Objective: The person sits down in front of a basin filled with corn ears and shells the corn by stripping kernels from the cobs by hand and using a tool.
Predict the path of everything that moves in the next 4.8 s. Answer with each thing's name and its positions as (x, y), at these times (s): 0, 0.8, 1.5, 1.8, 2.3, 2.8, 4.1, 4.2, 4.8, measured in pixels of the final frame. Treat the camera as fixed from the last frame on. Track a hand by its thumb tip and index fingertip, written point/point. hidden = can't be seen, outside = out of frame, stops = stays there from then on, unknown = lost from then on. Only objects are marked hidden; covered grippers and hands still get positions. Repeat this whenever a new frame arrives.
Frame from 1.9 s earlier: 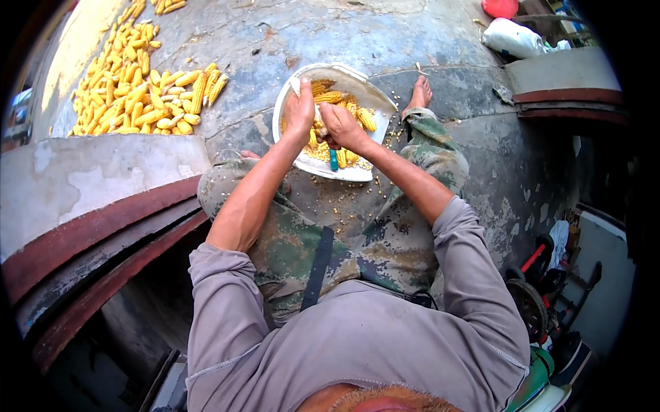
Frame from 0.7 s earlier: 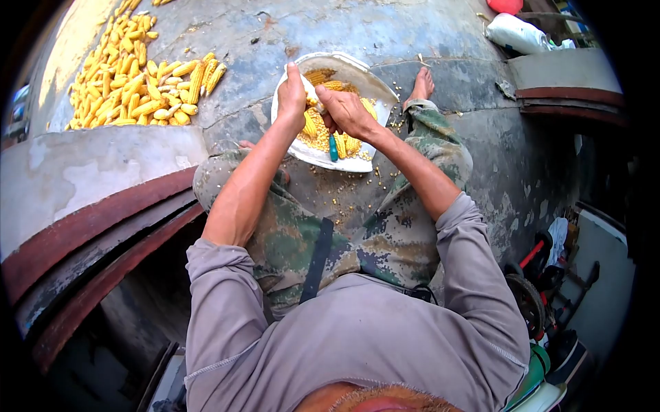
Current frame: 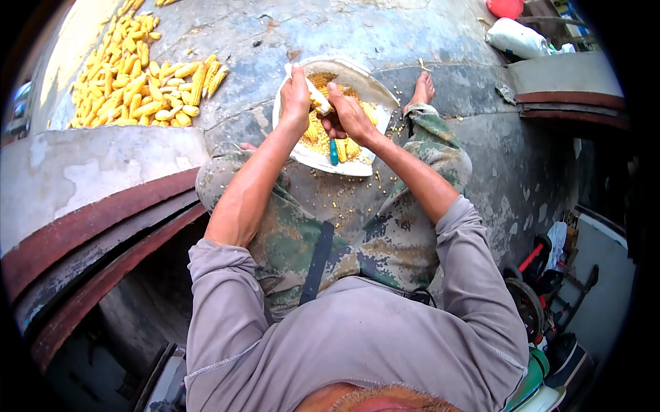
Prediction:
pale, mostly shelled corn cob: (315, 94) (309, 85) (314, 92) (317, 97) (318, 98) (320, 101) (308, 91) (308, 90) (331, 80)
left hand: (293, 66)/(312, 79) (305, 63)/(308, 76) (307, 68)/(308, 82) (302, 68)/(312, 83) (310, 69)/(313, 78) (311, 71)/(320, 81) (290, 66)/(312, 73) (288, 65)/(312, 70) (296, 56)/(316, 66)
right hand: (331, 85)/(323, 117) (328, 87)/(324, 117) (325, 91)/(325, 117) (335, 85)/(328, 114) (331, 87)/(322, 112) (329, 92)/(325, 111) (338, 86)/(331, 89) (337, 89)/(334, 86) (361, 91)/(350, 104)

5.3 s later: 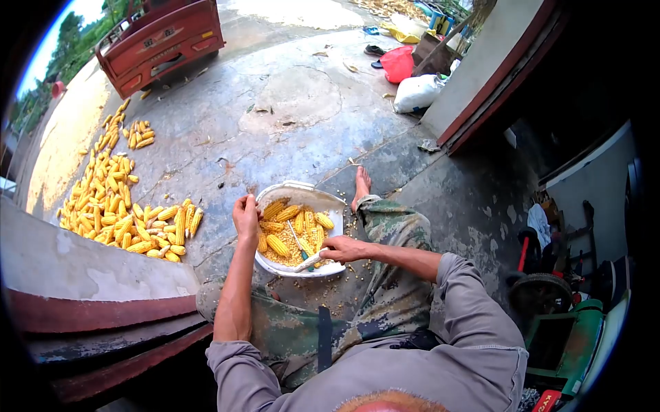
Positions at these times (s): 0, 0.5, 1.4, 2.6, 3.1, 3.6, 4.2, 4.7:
pale, mostly shelled corn cob: (312, 260) (330, 31) hidden hidden hidden hidden hidden hidden
teal-handled screwdriver: (303, 252) (303, 252) (303, 252) (288, 243) (279, 240) (310, 224) (331, 225) (331, 219)
yellow corn ear: (277, 245) (277, 245) (277, 245) (277, 245) (273, 242) (298, 227) (315, 222) (282, 230)
left hand: (251, 195)/(252, 196) (253, 193)/(252, 194) (245, 196)/(244, 191) (245, 198)/(244, 194) (244, 199)/(243, 197) (289, 222)/(281, 210) (319, 227)/(315, 224) (277, 224)/(290, 227)
right hand: (321, 256)/(323, 255) (367, 73)/(368, 78) (326, 257)/(330, 257) (293, 253)/(298, 247) (277, 253)/(287, 244) (306, 217)/(311, 226) (326, 203)/(322, 225) (328, 221)/(325, 221)

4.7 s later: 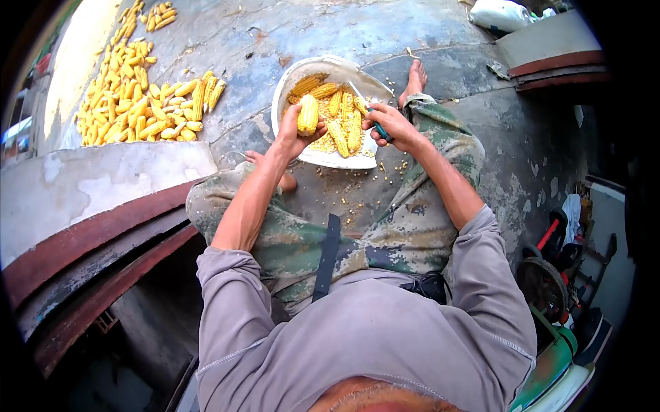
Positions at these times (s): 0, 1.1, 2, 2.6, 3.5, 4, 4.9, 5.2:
teal-handled screwdriver: (371, 114) (352, 139) (346, 139) (348, 142) (342, 137) (334, 139) (341, 133) (336, 138)
yellow corn ear: (307, 114) (323, 128) (323, 126) (321, 127) (319, 125) stops
left hand: (303, 105)/(319, 110) (311, 121)/(324, 120) (309, 121)/(324, 122) (308, 120)/(324, 122) stops
right hand: (367, 113)/(364, 112) (356, 143)/(353, 135) (350, 147)/(346, 139) (345, 140)/(344, 139) (338, 137)/(336, 134) (334, 141)/(331, 136) (341, 132)/(340, 132) (335, 137)/(332, 135)

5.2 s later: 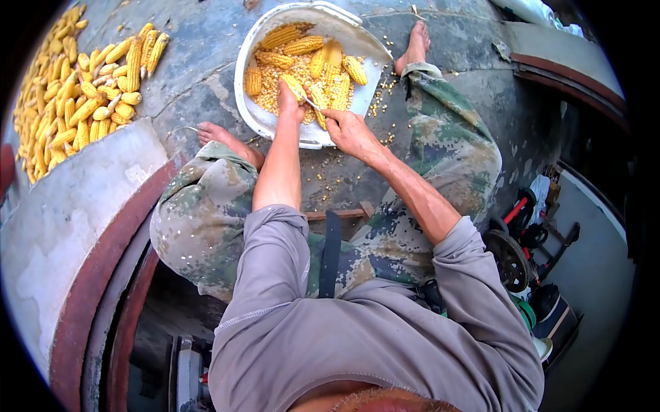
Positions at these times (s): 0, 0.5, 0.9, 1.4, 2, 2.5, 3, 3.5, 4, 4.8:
teal-handled screwdriver: (325, 114) (313, 103) (308, 99) (329, 103) (329, 125) (321, 118) (324, 97) (329, 106) (335, 109) (335, 109)
yellow corn ear: (293, 89) (297, 86) (296, 85) (290, 89) (293, 88) (295, 86) (292, 97) (305, 92) (347, 103) (340, 66)
left hand: (277, 78)/(299, 81) (279, 75)/(301, 79) (281, 79)/(300, 83) (275, 80)/(297, 82) (277, 78)/(299, 85) (280, 76)/(298, 85) (278, 83)/(297, 88) (297, 74)/(315, 85) (366, 83)/(364, 82) (368, 63)/(341, 44)
right hand: (329, 119)/(323, 113) (318, 111)/(312, 107) (309, 98)/(303, 96) (333, 107)/(327, 103) (334, 131)/(329, 124) (324, 125)/(319, 117) (324, 98)/(320, 98) (334, 97)/(335, 87) (383, 56)/(345, 66) (367, 44)/(333, 36)

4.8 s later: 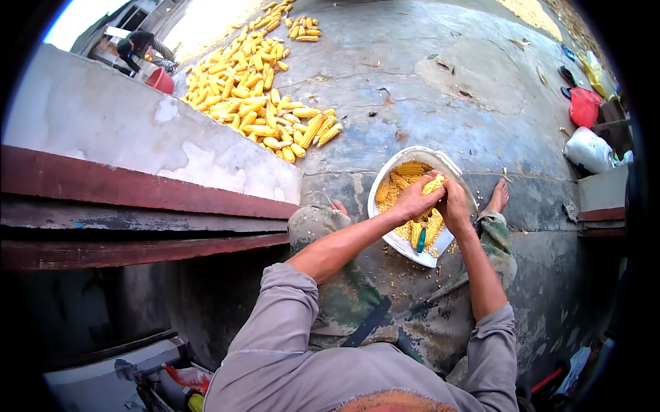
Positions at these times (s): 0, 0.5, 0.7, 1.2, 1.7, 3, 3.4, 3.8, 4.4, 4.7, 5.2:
left hand: (444, 190)/(436, 178) (443, 191)/(437, 182) (441, 190)/(439, 185) (435, 191)/(431, 181) (440, 191)/(431, 179) (439, 193)/(432, 180) (438, 195)/(429, 180) (437, 194)/(428, 180) (437, 188)/(432, 182) (435, 194)/(428, 185) (432, 184)/(416, 167)
right hand: (446, 179)/(432, 172) (441, 180)/(432, 173) (445, 180)/(433, 173) (436, 187)/(429, 178) (444, 174)/(431, 176) (443, 176)/(432, 177) (442, 181)/(433, 181) (436, 180)/(429, 177) (439, 182)/(432, 176) (434, 185)/(427, 182) (444, 178)/(433, 173)

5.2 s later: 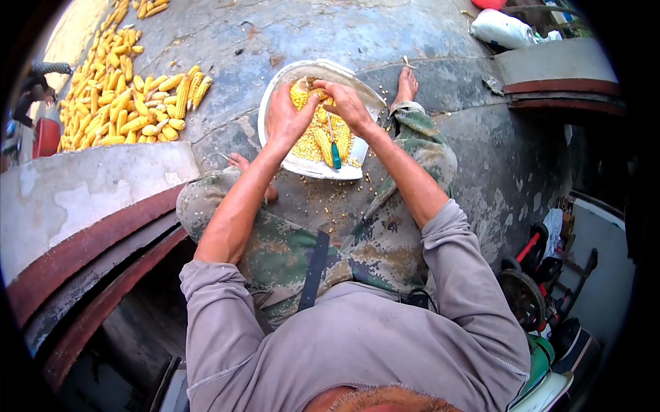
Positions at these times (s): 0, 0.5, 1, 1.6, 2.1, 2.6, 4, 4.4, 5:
yellow corn ear: (307, 101) (302, 108) (308, 114) (301, 109) (304, 112) (298, 111) (304, 109) stops
left hand: (317, 96)/(292, 85) (289, 74)/(309, 82) (299, 79)/(308, 87) (288, 78)/(306, 86) (288, 80)/(303, 87) (281, 80)/(300, 87) (292, 76)/(307, 84) (302, 82)/(313, 86) (303, 75)/(307, 78)
right hand: (329, 84)/(315, 83) (318, 89)/(301, 115) (316, 88)/(310, 115) (311, 97)/(304, 119) (316, 97)/(311, 124) (313, 99)/(305, 130) (315, 97)/(303, 127) (332, 85)/(307, 114) (317, 92)/(310, 123)

